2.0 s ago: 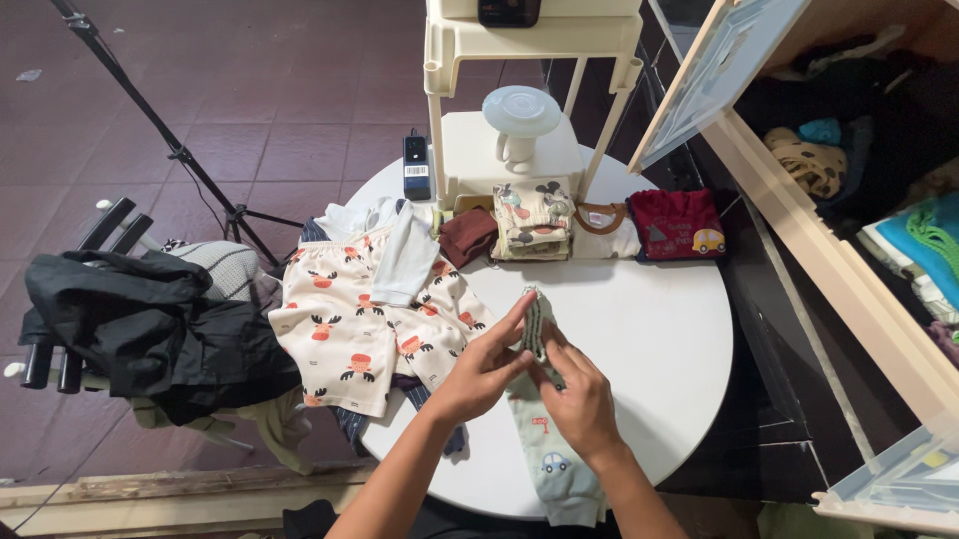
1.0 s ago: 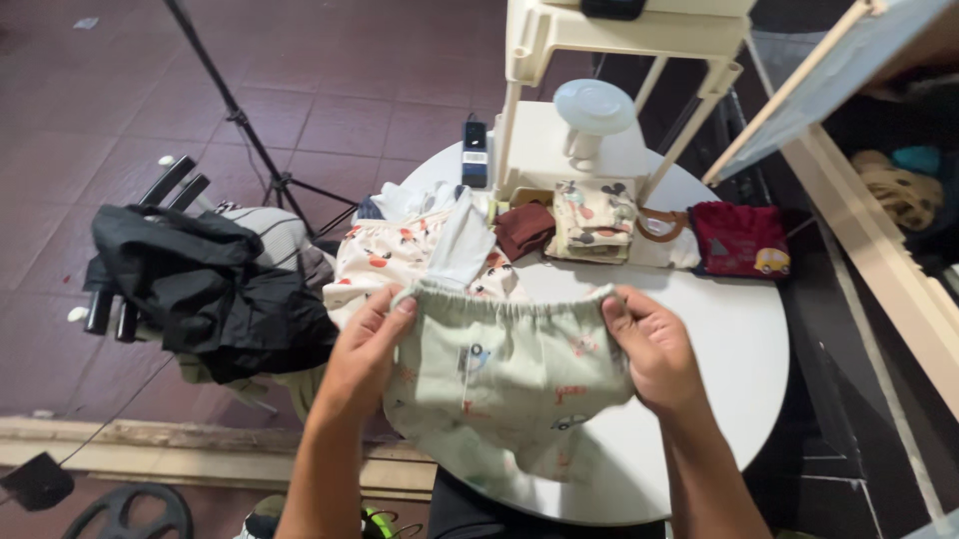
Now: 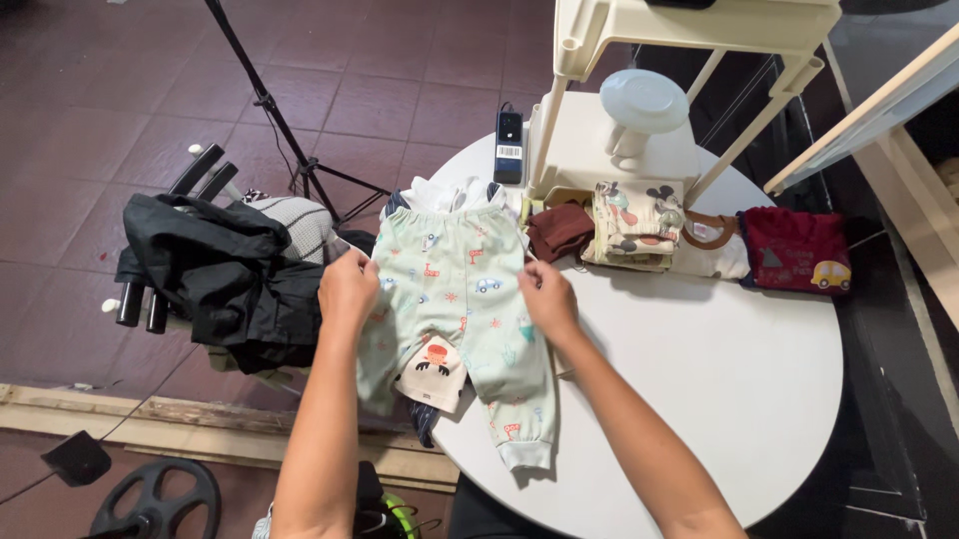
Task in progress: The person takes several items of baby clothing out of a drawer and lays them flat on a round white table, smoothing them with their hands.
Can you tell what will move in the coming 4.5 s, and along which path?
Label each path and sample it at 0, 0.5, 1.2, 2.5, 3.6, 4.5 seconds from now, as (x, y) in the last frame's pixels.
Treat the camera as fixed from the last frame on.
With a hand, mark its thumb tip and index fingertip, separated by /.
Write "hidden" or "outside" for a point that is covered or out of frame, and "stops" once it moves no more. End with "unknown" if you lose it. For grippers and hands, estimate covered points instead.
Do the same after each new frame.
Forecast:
mint green printed baby pants: (453, 299) (453, 292) (452, 265) (446, 266) (455, 269) (456, 271)
left hand: (373, 263)/(366, 267) (397, 256)/(373, 260) (373, 273)/(366, 282) (365, 280)/(376, 275) (414, 337)/(396, 322) (491, 353)/(487, 317)
right hand: (520, 279)/(526, 274) (519, 258)/(510, 275) (517, 276)/(516, 281) (525, 320)/(516, 326) (536, 324)/(540, 315) (501, 392)/(513, 338)

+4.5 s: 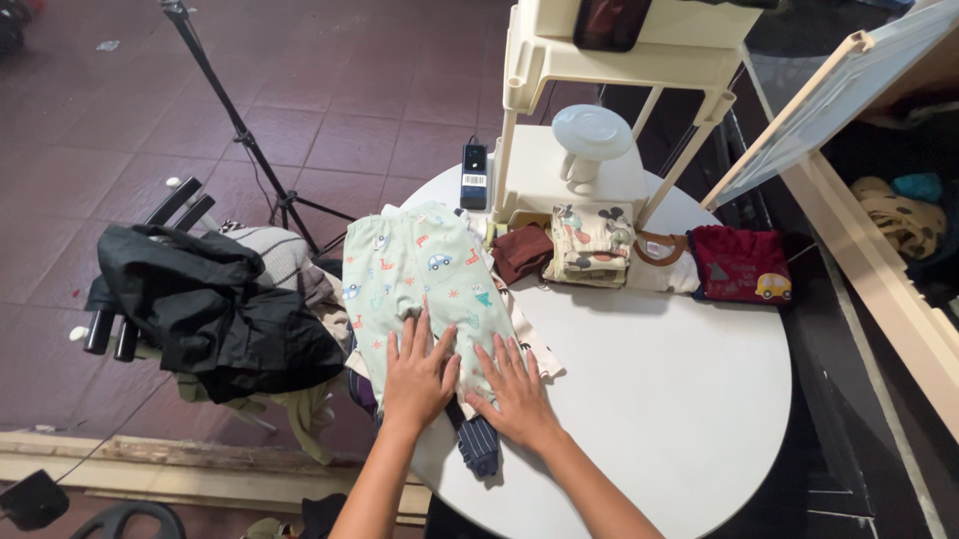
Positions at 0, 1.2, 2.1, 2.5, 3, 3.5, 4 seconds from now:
mustard spotted baby romper: (902, 219) (902, 219) (954, 199) (732, 313) (649, 344) (611, 325) (603, 410)
left hand: (457, 359)/(453, 325) (600, 324)/(600, 319) (702, 262)/(692, 292) (701, 294)/(702, 280) (577, 323)/(600, 316) (531, 266)/(545, 253) (586, 349)/(598, 337)
right hand: (469, 398)/(479, 346) (701, 344)/(698, 335) outside (801, 337)/(790, 335) (739, 375)/(738, 355) (735, 338)/(710, 342) (605, 364)/(598, 313)

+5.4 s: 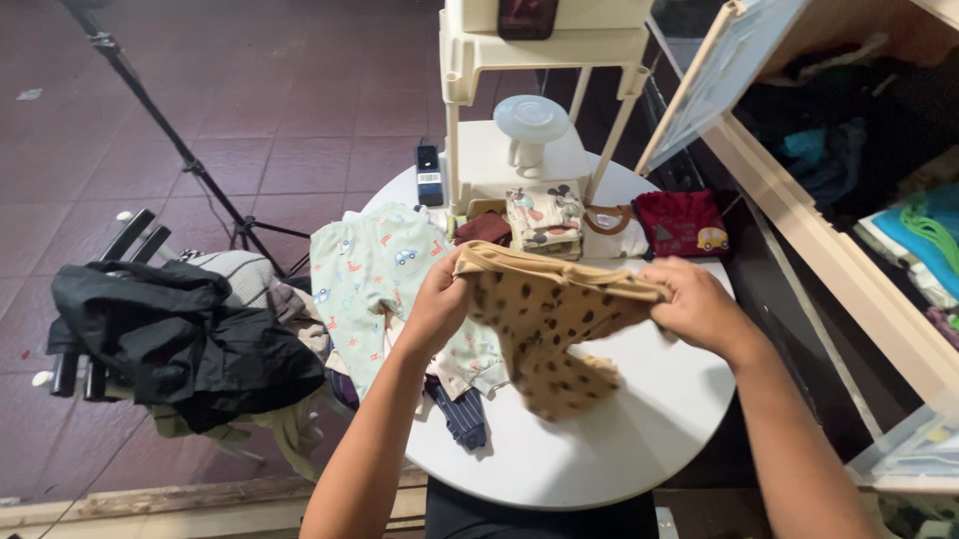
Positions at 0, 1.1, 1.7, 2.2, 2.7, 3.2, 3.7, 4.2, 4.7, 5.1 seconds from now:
mustard spotted baby romper: (551, 314) (417, 293) (429, 298) (432, 302) (417, 299) (404, 285) stops
black baby shorts: hidden hidden hidden hidden hidden hidden (787, 115) (771, 116) (653, 294) (639, 347)
left hand: (480, 273)/(497, 256) (312, 235)/(324, 218) (382, 275)/(348, 250) (390, 280)/(363, 257) (389, 283)/(366, 261) (643, 251)/(647, 250) (622, 254)/(624, 258) (608, 275)/(613, 277) (621, 284)/(609, 236) (600, 294)/(598, 299)
right hand: (658, 306)/(638, 283) (476, 172)/(469, 160) (447, 266)/(449, 247) (487, 233)/(492, 224) (447, 310)/(446, 292) (709, 192)/(708, 188) (747, 151)/(745, 138) (742, 169)/(752, 137) (704, 295)/(690, 261) (747, 313)/(727, 289)

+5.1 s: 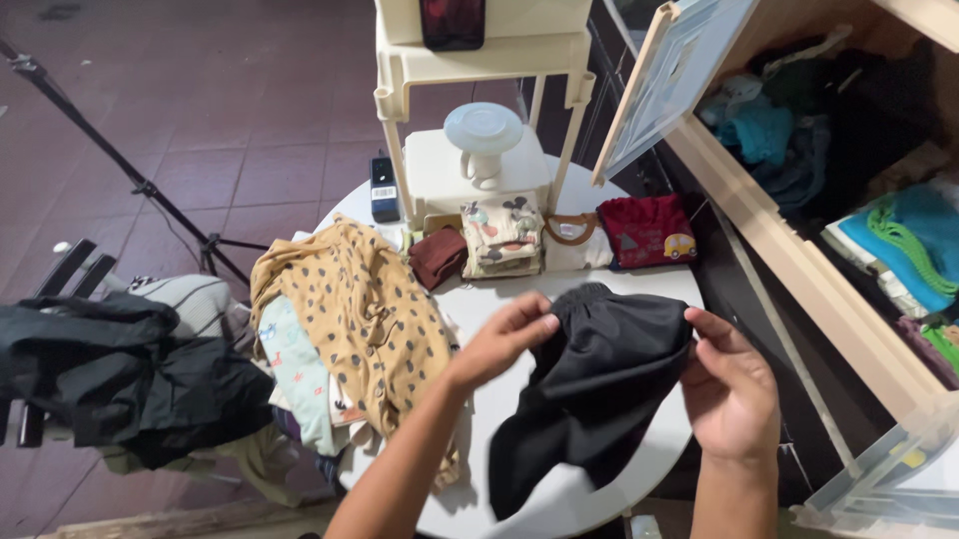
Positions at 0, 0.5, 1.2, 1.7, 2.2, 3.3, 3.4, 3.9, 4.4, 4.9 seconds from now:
black baby shorts: (596, 382) (491, 355) (358, 339) (373, 335) (378, 331) (359, 346) stops
blue baby jeans: (799, 168) (799, 168) (799, 168) (799, 168) (799, 168) (799, 168) (798, 165) (771, 185) (588, 309) (473, 352)
left hand: (556, 324)/(556, 329) (478, 349)/(478, 315) (297, 303)/(282, 288) (359, 331)/(334, 304) (371, 324)/(360, 297) (577, 287)/(584, 285) (573, 286)/(581, 285) (604, 272)/(608, 267) (581, 291)/(588, 276) (394, 316)/(401, 295)
right hand: (707, 342)/(686, 316) (509, 348)/(500, 328) (377, 262)/(373, 232) (372, 346)/(371, 305) (445, 374)/(435, 351) (792, 199)/(826, 193) (796, 197)/(835, 190) (806, 198)/(812, 172) (599, 330)/(600, 317) (566, 326)/(563, 313)

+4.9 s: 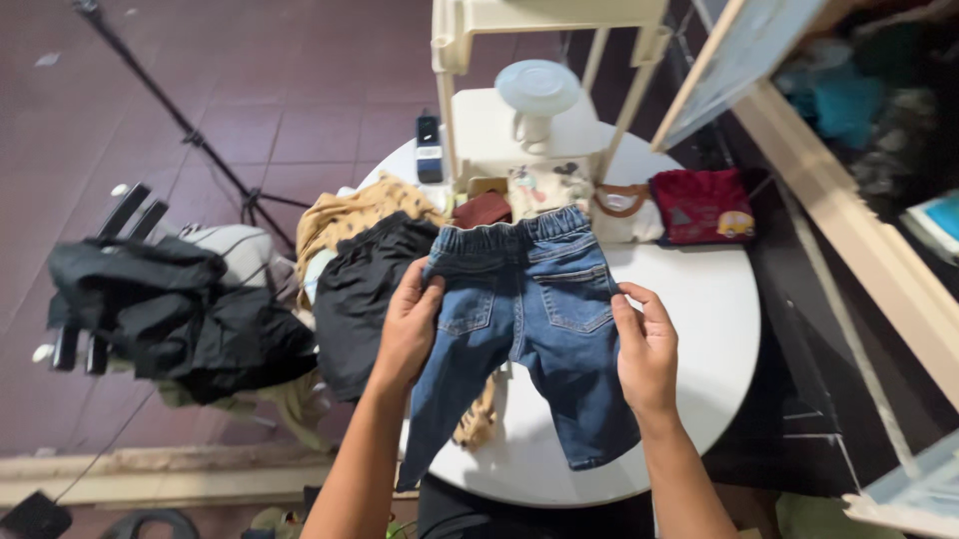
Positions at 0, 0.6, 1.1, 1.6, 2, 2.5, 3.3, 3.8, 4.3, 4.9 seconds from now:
blue baby jeans: (520, 322) (390, 286) stops
turquoise baby romper: (836, 108) (836, 108) (836, 108) (836, 108) (836, 108) (836, 108) (830, 100) (866, 106) (672, 307) (588, 369)
left hand: (442, 281)/(450, 261) (331, 292)/(310, 283) (358, 307)/(316, 280) (388, 322)/(351, 291) (387, 321)/(350, 293) (555, 300)/(566, 286) (637, 309)/(649, 278) (636, 317)/(647, 290) (642, 301)/(641, 279) (543, 323)/(558, 304)
right hand: (618, 301)/(614, 288) (468, 288)/(474, 294) (472, 300)/(490, 281) (466, 322)/(483, 301) (469, 330)/(484, 304) (592, 335)/(588, 323) (803, 124)/(875, 104) (906, 109)/(898, 106) (730, 295)/(694, 283) (616, 344)/(614, 324)

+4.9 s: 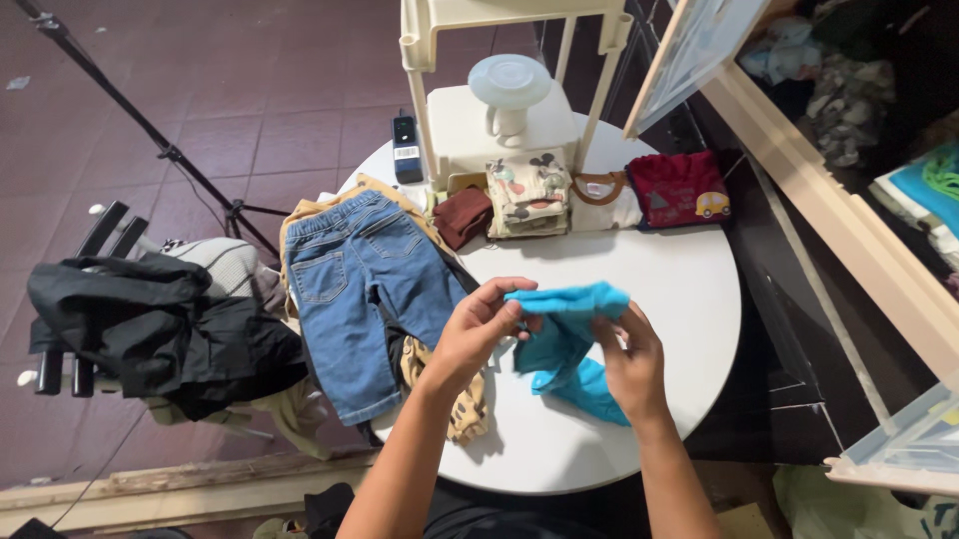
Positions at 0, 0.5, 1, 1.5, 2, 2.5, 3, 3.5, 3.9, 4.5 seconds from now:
turquoise baby romper: (569, 344) (552, 338) (524, 338) (518, 334) (512, 332) (446, 338) (382, 306) (379, 283) stops
left hand: (523, 302)/(537, 283) (504, 318)/(500, 322) (523, 327)/(536, 332) (460, 294)/(472, 299) (458, 315)/(454, 304) (370, 311)/(392, 283) (287, 254)/(290, 251) (324, 281)/(268, 266) (364, 316)/(355, 323) (361, 296)/(329, 277)
right hand: (596, 319)/(593, 300) (581, 311)/(583, 305) (534, 338)/(531, 315) (566, 327)/(566, 353) (553, 325)/(554, 291) (522, 263)/(495, 250) (417, 196)/(414, 191) (441, 292)/(445, 265) (467, 305)/(478, 302) (454, 277)/(456, 269)

